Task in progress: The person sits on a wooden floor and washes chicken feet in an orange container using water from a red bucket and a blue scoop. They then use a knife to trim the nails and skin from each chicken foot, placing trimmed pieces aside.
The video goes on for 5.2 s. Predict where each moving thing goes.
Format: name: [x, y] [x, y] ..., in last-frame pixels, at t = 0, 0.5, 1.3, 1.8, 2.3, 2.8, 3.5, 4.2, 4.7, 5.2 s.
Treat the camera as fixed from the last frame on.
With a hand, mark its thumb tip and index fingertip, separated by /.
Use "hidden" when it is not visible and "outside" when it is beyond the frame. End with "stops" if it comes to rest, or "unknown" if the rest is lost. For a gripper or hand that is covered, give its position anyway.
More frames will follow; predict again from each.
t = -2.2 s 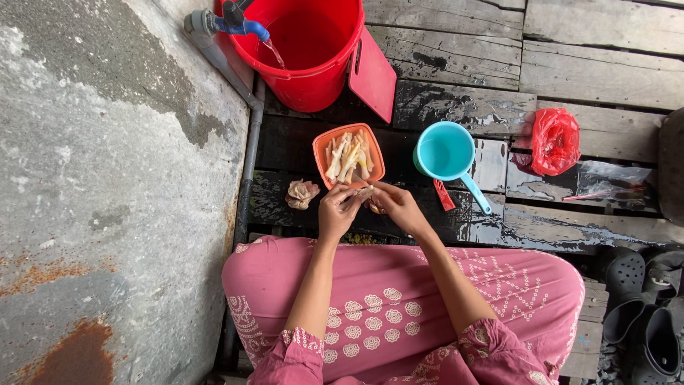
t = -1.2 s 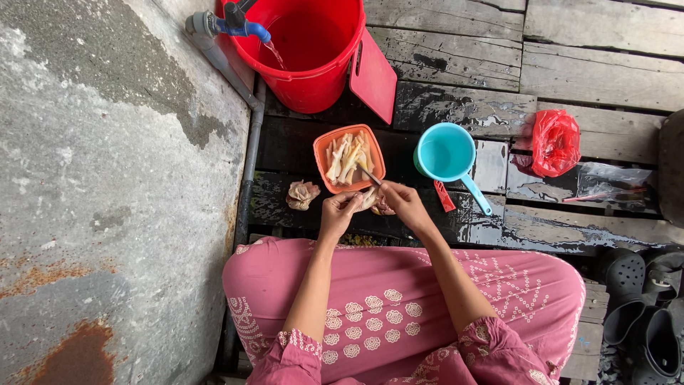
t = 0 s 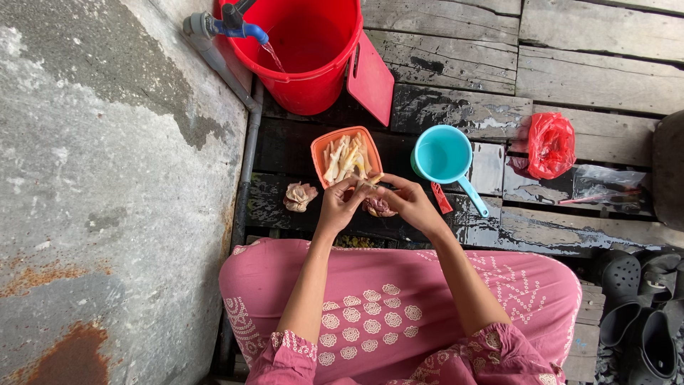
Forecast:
small knife with red handle: [369, 187] [374, 167] [366, 179] [375, 165] [393, 175] [383, 176] [372, 175] [362, 179] [369, 175] [378, 179]
raw chicken foot: [364, 185] [364, 184] [361, 188] [361, 185] [357, 189] [363, 190] [345, 183] [369, 177] stops
left hand: [366, 188]/[369, 184] [368, 188]/[369, 185] [365, 179]/[371, 182] [366, 183]/[369, 184] [360, 181]/[365, 183] [352, 176]/[364, 177] [354, 180]/[346, 181] [361, 180]/[373, 180] [360, 180]/[370, 181] [359, 180]/[367, 182]
right hand: [379, 191]/[372, 178] [391, 177]/[375, 172] [379, 186]/[374, 171] [389, 175]/[377, 168] [392, 180]/[387, 161] [384, 174]/[375, 164] [377, 188]/[371, 173] [375, 194]/[385, 158] [383, 185]/[375, 183] [384, 182]/[384, 160]

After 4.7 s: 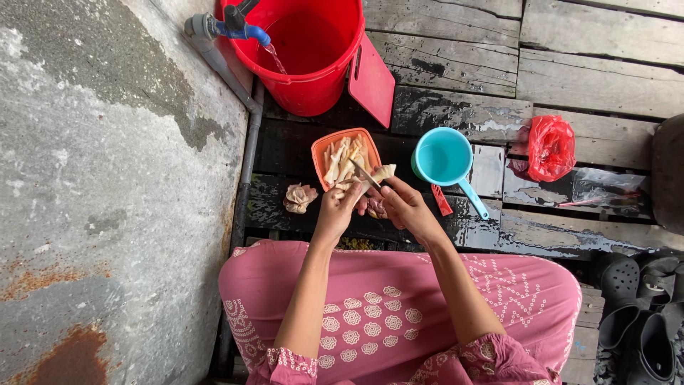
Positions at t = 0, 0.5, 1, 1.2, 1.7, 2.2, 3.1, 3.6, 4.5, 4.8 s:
small knife with red handle: [369, 178] [378, 181] [395, 179] [398, 175] [383, 177] [367, 166] [371, 170] [374, 173] [382, 174] [381, 182]
raw chicken foot: [367, 180] [364, 177] [348, 155] [345, 157] [312, 145] [316, 195] [312, 189] stops
raw chicken foot: hidden hidden hidden hidden hidden hidden [361, 169] [367, 180] stops
left hand: [359, 182]/[370, 183] [359, 182]/[366, 184] [356, 171]/[350, 160] [366, 170]/[364, 167] [318, 150]/[317, 153] [318, 184]/[306, 178] [358, 179]/[354, 174] [356, 192]/[358, 180] stops
right hand: [383, 187]/[374, 185] [383, 184]/[383, 162] [402, 192]/[400, 183] [406, 190]/[404, 183] [383, 177]/[386, 173] [372, 173]/[376, 177] [387, 190]/[390, 172] [387, 180]/[374, 182] [389, 180]/[377, 174] [388, 186]/[385, 166]

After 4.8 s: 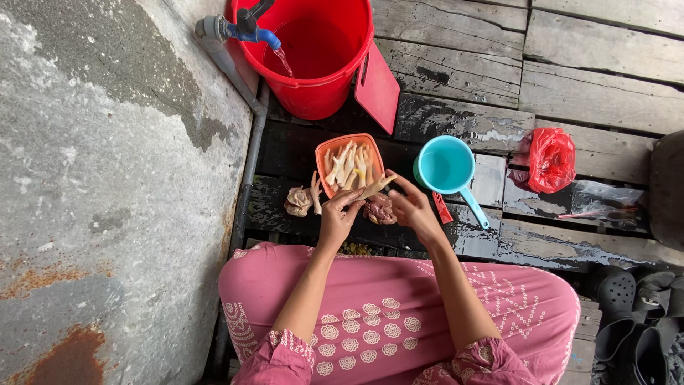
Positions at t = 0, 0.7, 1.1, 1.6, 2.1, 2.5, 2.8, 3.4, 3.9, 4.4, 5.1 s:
small knife with red handle: [385, 190] [363, 197] [384, 191] [378, 173] [381, 184] [394, 166] [364, 193] [385, 181] [381, 182] [398, 181] [396, 187]
raw chicken foot: [374, 187] [373, 189] [373, 193] [372, 195] [371, 184] [362, 182] [365, 184] [368, 184] [363, 189] [317, 186] [323, 198]
left hand: [362, 202]/[362, 189] [362, 203]/[363, 194] [363, 202]/[364, 192] [367, 204]/[368, 193] [362, 200]/[364, 189] [356, 196]/[361, 187] [358, 196]/[366, 193] [358, 196]/[371, 197] [350, 196]/[360, 201] [322, 194]/[320, 196] [333, 174]/[332, 178]
right hand: [392, 194]/[389, 174] [373, 208]/[393, 163] [389, 194]/[389, 171] [393, 184]/[384, 177] [389, 192]/[381, 178] [398, 186]/[397, 167] [372, 203]/[369, 186] [391, 189]/[387, 176] [386, 193]/[383, 178] [404, 194]/[401, 185] [402, 200]/[400, 192]

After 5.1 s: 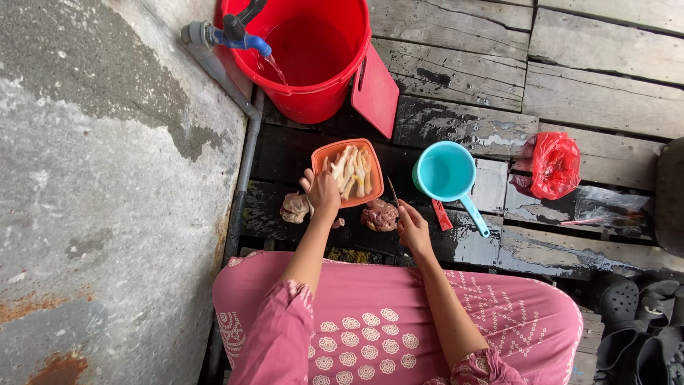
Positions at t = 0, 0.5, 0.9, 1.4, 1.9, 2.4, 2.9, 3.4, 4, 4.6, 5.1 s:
small knife with red handle: [394, 195] [366, 202] [367, 200] [364, 199] [367, 207] [370, 216] [355, 217] [369, 211] [369, 201] [374, 209] [389, 194]
raw chicken foot: [317, 208] [321, 221] stops
raw chicken foot: [338, 171] [366, 185] [375, 192] [375, 191] [374, 194] [374, 197] [374, 203] stops
left hand: [329, 179]/[328, 183] [360, 213]/[356, 188] [366, 209]/[376, 207] [362, 216]/[363, 199] [364, 217]/[361, 200] [362, 220]/[364, 207] [362, 226]/[363, 211] [363, 224]/[365, 208] [360, 223]/[359, 207] stops
right hand: [401, 208]/[398, 200] [369, 210]/[365, 193] [377, 212]/[366, 206] [378, 211]/[371, 197] [377, 215]/[373, 201] [375, 219]/[380, 190] [369, 229]/[378, 196] [381, 221]/[382, 197] [384, 213]/[375, 203] [383, 217]/[387, 192] [399, 209]/[395, 184]

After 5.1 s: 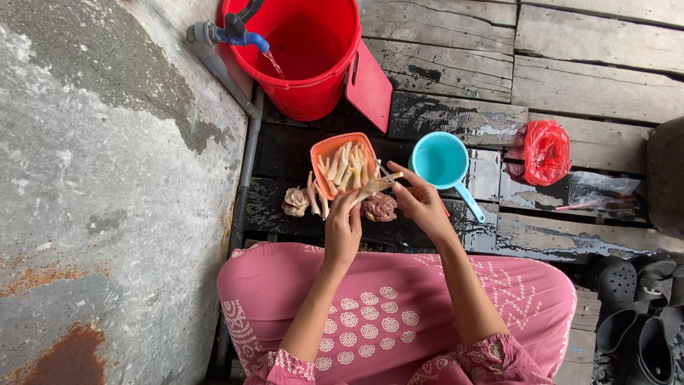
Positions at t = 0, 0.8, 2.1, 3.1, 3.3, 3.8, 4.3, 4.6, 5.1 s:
small knife with red handle: [387, 174] [372, 172] [369, 175] [373, 169] [373, 169] [369, 173] [373, 171] [377, 171] [365, 177]
raw chicken foot: [376, 185] [367, 180] [367, 190] [371, 192] [371, 192] [368, 187] [364, 192] [366, 193] [359, 184]
left hand: [357, 204]/[357, 189] [375, 180]/[375, 171] [373, 188]/[369, 178] [375, 187]/[372, 179] [374, 188]/[373, 179] [372, 186]/[371, 177] [371, 187]/[370, 176] [373, 188]/[372, 179] [367, 188]/[366, 178]
right hand: [397, 187]/[392, 166] [383, 190]/[384, 164] [379, 193]/[377, 170] [388, 186]/[375, 173] [389, 184]/[375, 173] [381, 190]/[374, 171] [387, 186]/[373, 178] [390, 185]/[371, 183] [377, 192]/[373, 172]

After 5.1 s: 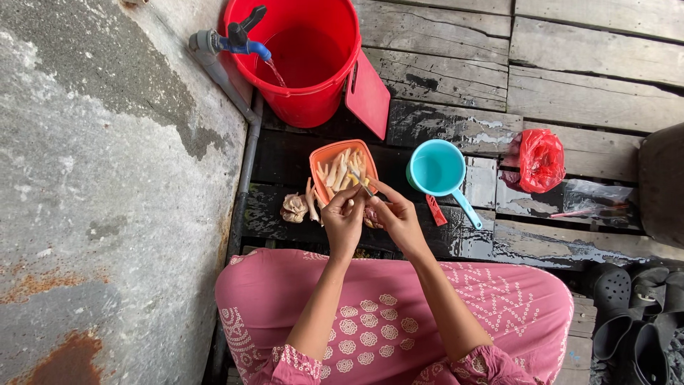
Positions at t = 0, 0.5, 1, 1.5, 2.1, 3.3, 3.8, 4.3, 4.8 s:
small knife with red handle: [361, 183] [364, 184] [362, 186] [370, 186] [368, 184] [388, 193] [391, 200] [361, 178] [367, 172]
raw chicken foot: [356, 190] [353, 191] [354, 193] [354, 193] [348, 200] [313, 195] [318, 204] stops
left hand: [363, 194]/[363, 184] [363, 192]/[362, 185] [365, 193]/[365, 185] [365, 195]/[364, 185] [351, 190]/[361, 186] [316, 201]/[310, 197] [350, 177]/[338, 167] [338, 185]/[334, 184] [339, 188]/[350, 188]
right hand: [374, 198]/[369, 179] [376, 201]/[371, 178] [376, 200]/[368, 182] [383, 198]/[373, 182] [383, 200]/[377, 178] [386, 205]/[390, 204] [393, 211]/[396, 206] [365, 186]/[364, 184] [374, 176]/[364, 171]

